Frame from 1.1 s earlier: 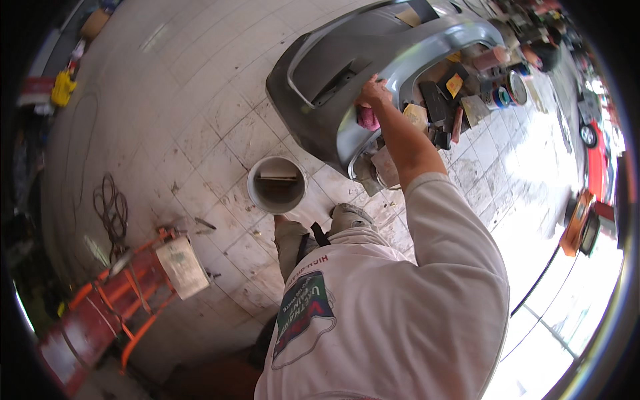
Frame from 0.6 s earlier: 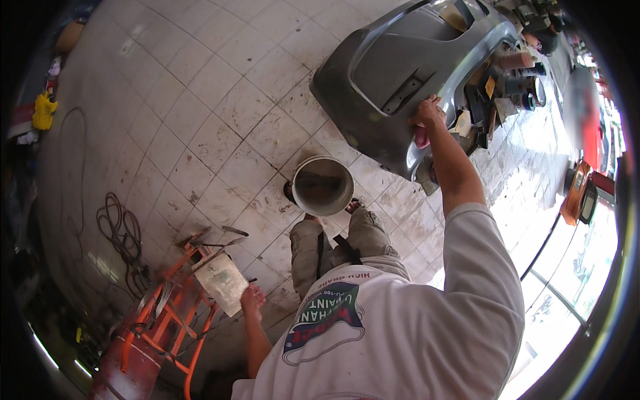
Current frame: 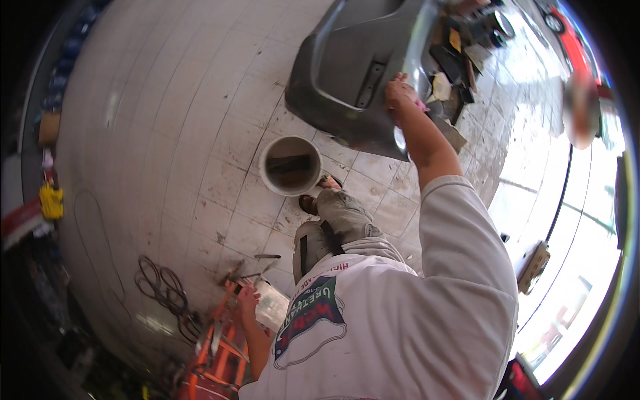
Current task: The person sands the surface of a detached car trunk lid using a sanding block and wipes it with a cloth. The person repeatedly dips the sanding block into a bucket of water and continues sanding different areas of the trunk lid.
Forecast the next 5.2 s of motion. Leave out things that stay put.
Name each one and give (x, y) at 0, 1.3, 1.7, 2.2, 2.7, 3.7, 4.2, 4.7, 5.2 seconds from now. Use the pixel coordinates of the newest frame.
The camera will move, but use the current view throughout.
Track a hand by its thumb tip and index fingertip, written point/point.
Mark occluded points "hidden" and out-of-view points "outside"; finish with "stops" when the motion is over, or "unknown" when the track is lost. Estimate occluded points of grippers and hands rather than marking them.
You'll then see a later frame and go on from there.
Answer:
pink cloth: (420, 106) (395, 108) stops
black sandpaper sheet with tan backing: outside outside outside outside outside outside (380, 42) (374, 118) (278, 166)
left hand: (252, 283)/(254, 281) (269, 168)/(266, 166) (255, 223)/(253, 224) (274, 196)/(270, 194) (273, 183)/(268, 179) outside (313, 29)/(316, 23) (338, 107)/(335, 104) (255, 136)/(251, 97)
right hand: (391, 99)/(399, 74) (434, 77)/(448, 63) (438, 77)/(449, 66) (440, 81)/(451, 67) (440, 74)/(460, 62) (390, 91)/(397, 88) (387, 50)/(388, 43) (393, 134)/(384, 125) (311, 171)/(315, 166)

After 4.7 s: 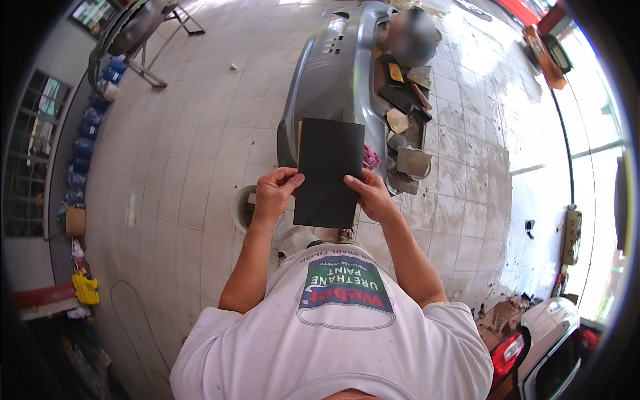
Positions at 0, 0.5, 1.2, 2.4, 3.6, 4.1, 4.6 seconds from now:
black sandpaper sheet with tan backing: (329, 173) (273, 224) (262, 239) (248, 213) (257, 207) (259, 232) (262, 251)
left hand: (302, 174)/(300, 173) (252, 207)/(242, 183) (237, 216)/(236, 215) (197, 184)/(204, 190) (258, 218)/(256, 216) (257, 211)/(255, 207) (261, 233)/(266, 233)
right hand: (345, 179)/(339, 175) (297, 224)/(300, 219) (262, 225)/(255, 206) (276, 190)/(271, 183) (262, 215)/(260, 197) (272, 209)/(272, 207) (269, 236)/(273, 233)

